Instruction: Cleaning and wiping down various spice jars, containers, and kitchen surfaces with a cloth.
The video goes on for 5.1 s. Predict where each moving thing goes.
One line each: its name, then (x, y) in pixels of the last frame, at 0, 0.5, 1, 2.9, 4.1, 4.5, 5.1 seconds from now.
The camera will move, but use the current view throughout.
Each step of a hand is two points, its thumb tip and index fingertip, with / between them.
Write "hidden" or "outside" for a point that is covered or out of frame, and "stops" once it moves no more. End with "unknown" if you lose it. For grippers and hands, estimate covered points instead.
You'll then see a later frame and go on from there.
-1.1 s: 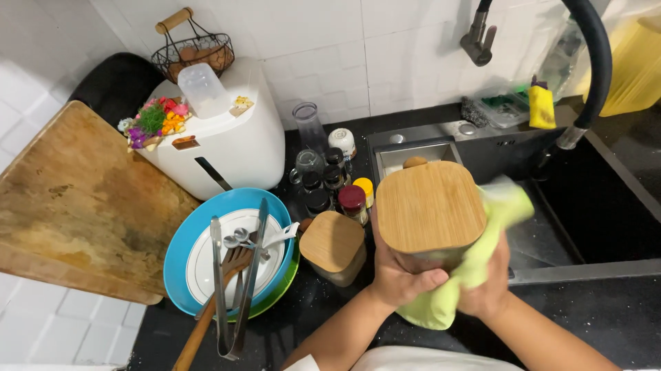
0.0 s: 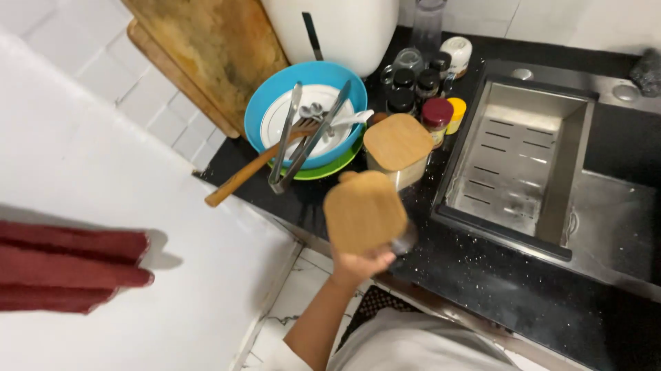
square jar with bamboo lid and dark contents: (369, 217) (359, 209) (355, 208) hidden hidden hidden (376, 148)
left hand: (394, 256)/(367, 210) (384, 240)/(330, 208) (383, 237)/(329, 209) unknown

